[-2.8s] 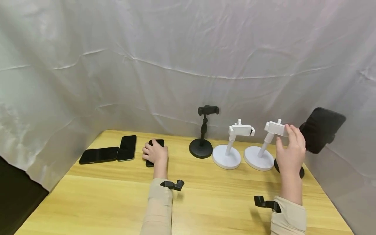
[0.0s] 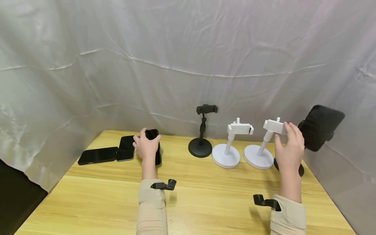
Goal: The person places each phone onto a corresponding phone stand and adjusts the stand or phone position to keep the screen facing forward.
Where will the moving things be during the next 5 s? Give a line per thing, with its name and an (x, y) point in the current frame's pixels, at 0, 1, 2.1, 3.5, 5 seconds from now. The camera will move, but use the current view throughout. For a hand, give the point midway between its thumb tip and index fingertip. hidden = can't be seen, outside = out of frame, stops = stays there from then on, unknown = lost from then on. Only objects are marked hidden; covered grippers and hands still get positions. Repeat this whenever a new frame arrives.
black smartphone: (153, 146) (155, 136) (160, 130) (183, 127) (206, 132)
left hand: (154, 131) (161, 122) (169, 117) (192, 117) (216, 124)
right hand: (282, 129) (282, 128) (282, 128) (291, 130) (291, 129)

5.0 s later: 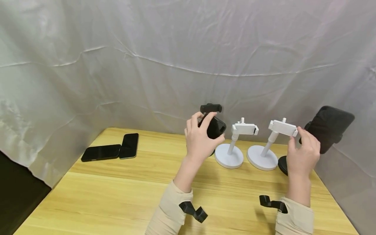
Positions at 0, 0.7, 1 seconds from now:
black smartphone: (210, 131) (223, 138) (227, 140)
left hand: (221, 124) (234, 132) (238, 135)

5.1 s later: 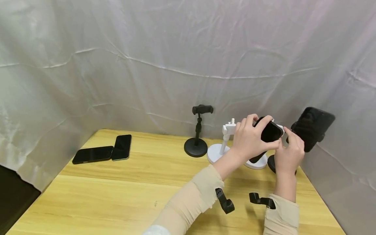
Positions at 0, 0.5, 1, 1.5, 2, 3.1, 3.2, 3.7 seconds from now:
black smartphone: (266, 138) (267, 135) (270, 133) (273, 131) (275, 129) stops
left hand: (276, 130) (276, 126) (281, 123) (283, 121) (286, 118) (285, 113) stops

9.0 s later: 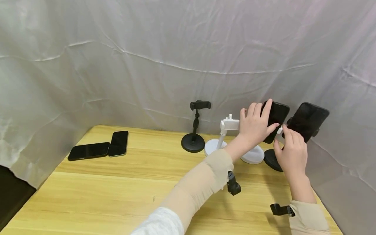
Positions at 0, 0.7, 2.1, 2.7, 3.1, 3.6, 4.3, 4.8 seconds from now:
left hand: (276, 112) (269, 124) (231, 140) (209, 140) (193, 138) (177, 135) (153, 137) (140, 140)
right hand: (281, 133) (281, 139) (267, 132) (251, 128) (245, 126) stops

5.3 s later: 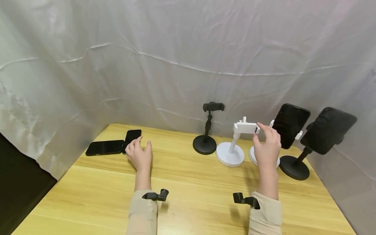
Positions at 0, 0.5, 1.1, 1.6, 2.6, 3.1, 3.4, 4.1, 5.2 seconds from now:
left hand: (147, 139) (143, 135) (139, 133) (138, 130) (136, 134) (138, 132) (137, 131) (135, 129) (135, 128)

